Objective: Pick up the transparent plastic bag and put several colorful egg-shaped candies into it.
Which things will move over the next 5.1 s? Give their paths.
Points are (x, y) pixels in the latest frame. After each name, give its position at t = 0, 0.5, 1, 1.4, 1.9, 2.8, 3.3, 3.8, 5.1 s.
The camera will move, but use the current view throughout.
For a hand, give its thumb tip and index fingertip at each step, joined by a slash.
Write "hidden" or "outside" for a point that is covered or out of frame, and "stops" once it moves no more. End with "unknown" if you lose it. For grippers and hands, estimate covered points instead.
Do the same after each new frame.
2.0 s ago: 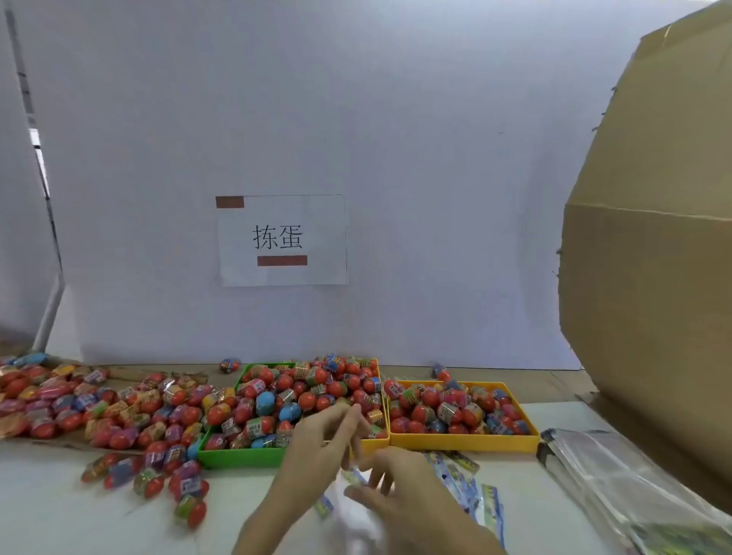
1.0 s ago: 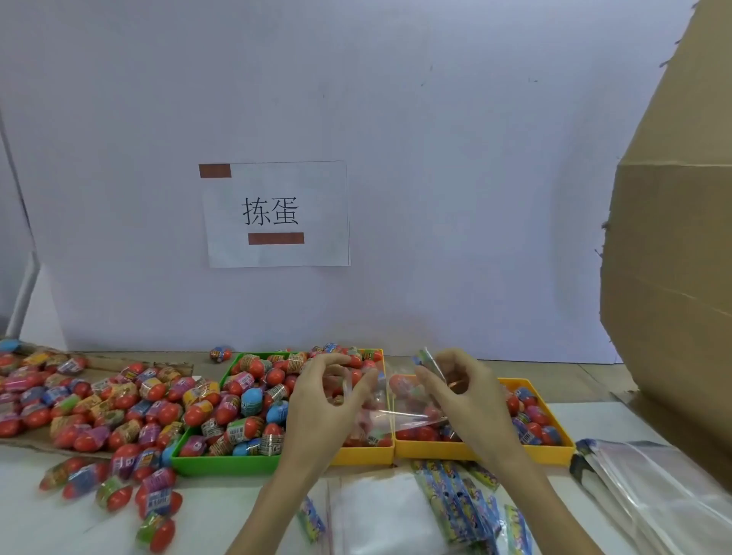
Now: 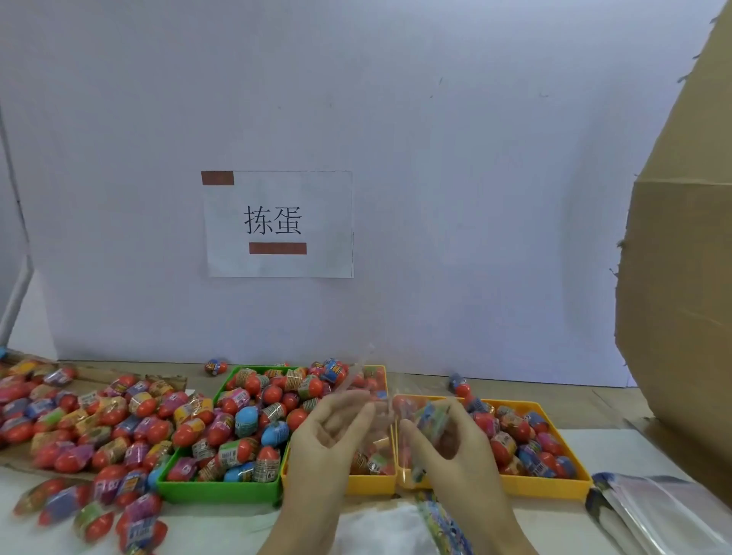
transparent plastic bag with colorful header: (389, 423) (391, 455) (397, 452) (408, 447) (380, 449) (380, 465) (374, 482) (362, 476) (362, 498)
left hand: (380, 411)/(371, 397) (375, 411)/(375, 414) (374, 409)/(385, 404) (411, 431)/(391, 400) (375, 428)/(379, 397) (395, 442)/(386, 444) (398, 457)/(400, 448) (375, 437)/(377, 438) (397, 447)/(401, 459)
right hand: (399, 421)/(413, 420) (411, 426)/(400, 422) (405, 427)/(400, 426) (403, 425)/(420, 428) (388, 447)/(374, 394) (383, 445)/(387, 404) (391, 451)/(384, 455) (473, 407)/(474, 390) (397, 438)/(390, 397)

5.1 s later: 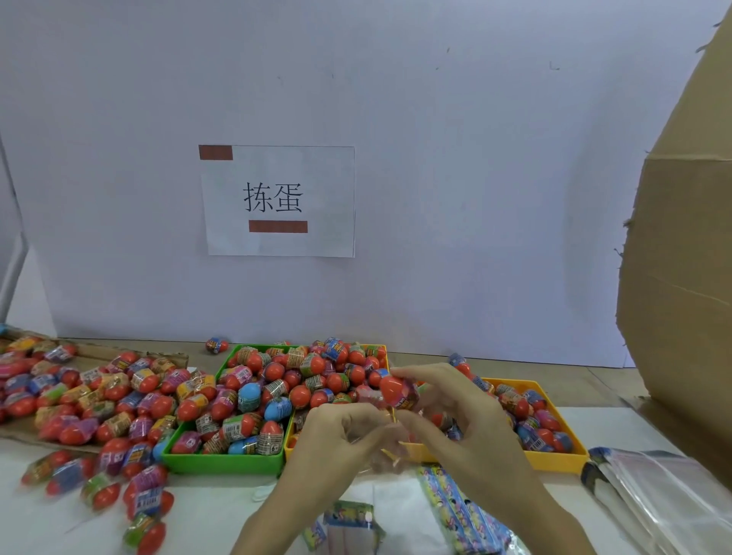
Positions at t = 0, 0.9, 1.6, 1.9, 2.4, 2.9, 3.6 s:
transparent plastic bag with colorful header: (366, 469) (380, 441) (388, 437) (392, 437) (392, 430) (379, 421) (378, 415)
red egg candy with pink wrapper: (397, 391) (384, 407) (374, 420) (373, 429) (383, 442) (377, 440) (380, 425)
left hand: (400, 421)/(404, 432) (412, 412)/(410, 388) (410, 414)/(414, 393) (401, 413)/(410, 408) (392, 394)/(414, 408) (388, 390)/(398, 390) (377, 388)/(388, 395)
right hand: (401, 412)/(394, 372) (404, 407)/(387, 388) (389, 415)/(384, 408) (386, 415)/(381, 421) (406, 400)/(401, 366) (401, 396)/(399, 391) (462, 325)/(449, 321)

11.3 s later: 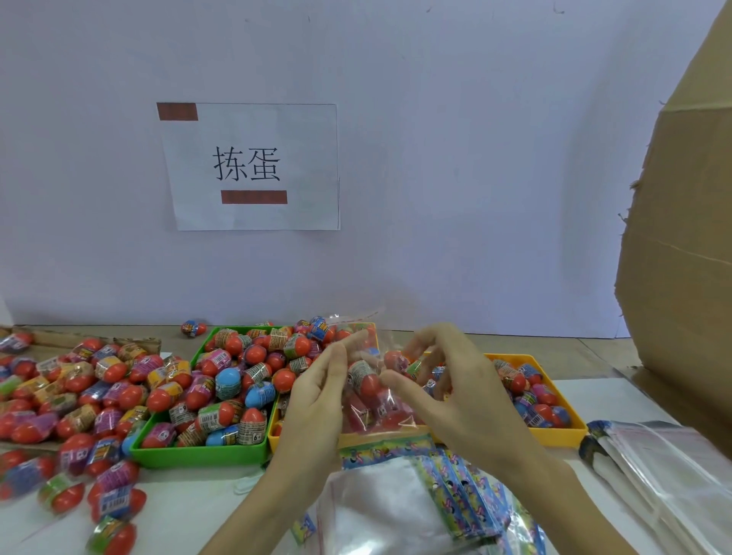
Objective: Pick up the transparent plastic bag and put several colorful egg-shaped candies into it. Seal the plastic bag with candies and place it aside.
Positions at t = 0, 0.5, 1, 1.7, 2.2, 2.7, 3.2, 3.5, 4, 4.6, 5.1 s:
transparent plastic bag with colorful header: (377, 395) (371, 396) (366, 398) (396, 407) (394, 408) (389, 404) (393, 397) (390, 402) (387, 414) (400, 441) (392, 433)
red egg candy with pink wrapper: (392, 414) (385, 415) (379, 416) (404, 422) (399, 425) (397, 427) (409, 419) (404, 429) (403, 440) (419, 472) (391, 473)
red egg candy with green wrapper: (365, 381) (361, 390) (358, 398) (387, 404) (384, 403) (376, 398) (377, 397) (376, 404) (374, 402) (398, 430) (387, 438)
red egg candy with yellow wrapper: hidden hidden (492, 394) (405, 348) (397, 363) (398, 384) (406, 382) (404, 391) (402, 396) (408, 416) (413, 436)

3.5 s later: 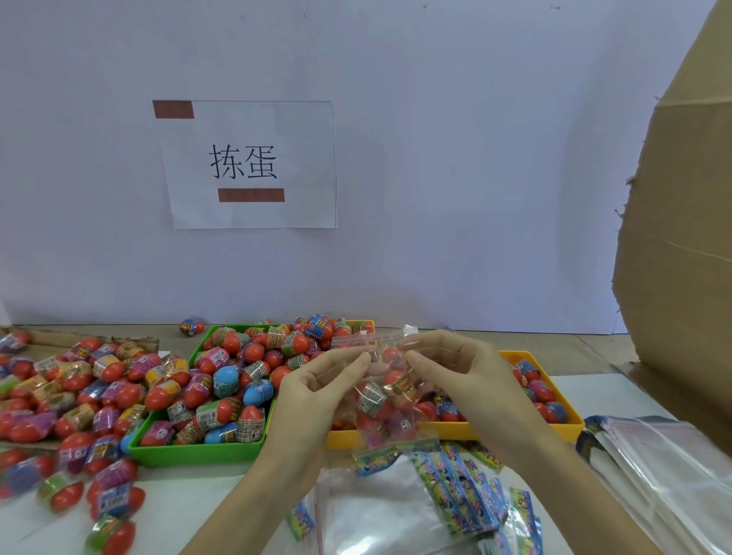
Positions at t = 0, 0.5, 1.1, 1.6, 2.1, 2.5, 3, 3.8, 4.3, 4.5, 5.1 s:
transparent plastic bag with colorful header: (388, 398) (384, 411) (397, 437) (389, 430) (390, 433) (384, 429) (383, 430) (373, 427) (371, 431) stops
red egg candy with pink wrapper: (401, 426) (401, 436) (416, 468) (388, 469) (382, 472) (377, 467) (384, 466) (365, 464) (363, 476) stops
red egg candy with green wrapper: (373, 400) (372, 399) (396, 426) (385, 434) (384, 441) (375, 430) (377, 433) (363, 434) stops
red egg candy with yellow wrapper: (401, 388) (399, 392) (405, 413) (410, 432) (408, 441) (400, 439) (405, 440) (388, 437) (386, 448) stops
left hand: (369, 358)/(375, 352) (362, 358)/(374, 353) (385, 366)/(394, 353) (378, 367)/(396, 361) (386, 373)/(401, 371) (371, 365)/(393, 365) (370, 366)/(393, 368) (376, 361)/(382, 366) (378, 357)/(381, 371) (373, 354)/(382, 366) (379, 359)/(388, 369)
right hand: (408, 352)/(401, 344) (405, 354)/(399, 365) (395, 355)/(391, 347) (399, 356)/(390, 345) (401, 357)/(400, 357) (389, 368)/(386, 343) (400, 356)/(390, 344) (393, 364)/(389, 366) (390, 361)/(384, 351) (386, 367)/(385, 355) (390, 365)/(389, 365)

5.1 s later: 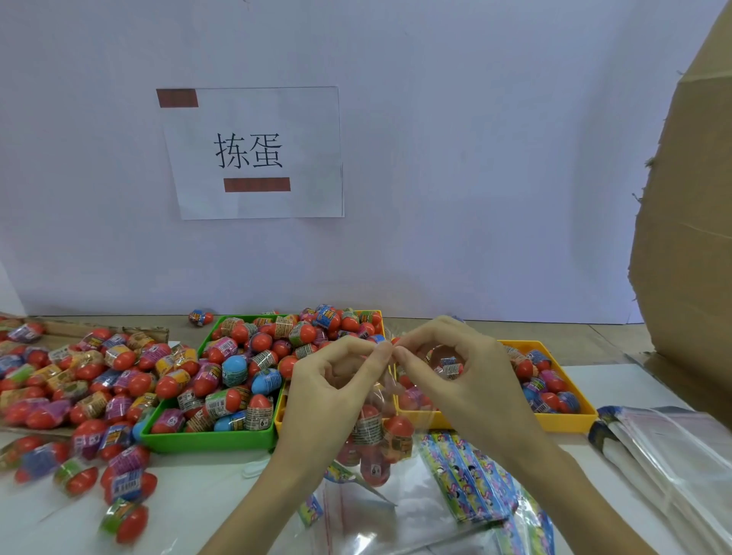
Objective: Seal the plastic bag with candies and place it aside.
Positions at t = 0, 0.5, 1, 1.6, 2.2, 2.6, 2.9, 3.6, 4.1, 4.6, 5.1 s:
transparent plastic bag with colorful header: (380, 423) (377, 431) (383, 431) (387, 434) (389, 435) (373, 417) (370, 407) (358, 397) (359, 398) (364, 398) (402, 390)
red egg candy with pink wrapper: (375, 467) (372, 477) (385, 472) (381, 472) (385, 474) (379, 454) (382, 438) (360, 433) (362, 433) (377, 429) (422, 409)
red egg candy with green wrapper: (368, 427) (365, 436) (375, 430) (380, 439) (384, 437) (364, 416) (363, 405) (343, 399) (347, 402) (352, 396) (389, 382)
red egg candy with yellow wrapper: (398, 437) (394, 447) (409, 442) (408, 446) (410, 446) (394, 420) (391, 402) (373, 399) (377, 399) (382, 389) (418, 371)
thin clear adhesive backing strip: hidden hidden hidden hidden (395, 359) (414, 337) (457, 323) (435, 438) hidden hidden hidden
left hand: (387, 347)/(396, 357) (375, 345)/(395, 364) (383, 352)/(403, 362) (386, 362)/(409, 367) (386, 361)/(409, 362) (357, 347)/(381, 352) (344, 340)/(369, 346) (327, 335)/(349, 335) (330, 335)/(350, 334) (329, 335)/(352, 332) (366, 344)/(377, 327)
right hand: (398, 353)/(397, 354) (392, 355)/(393, 350) (401, 355)/(403, 354) (403, 351)/(402, 351) (402, 355)/(404, 354) (439, 324)/(436, 332) (491, 305)/(480, 309) (435, 433)/(433, 440) (431, 401)/(420, 423) (395, 359)/(390, 361) (429, 337)/(422, 338)

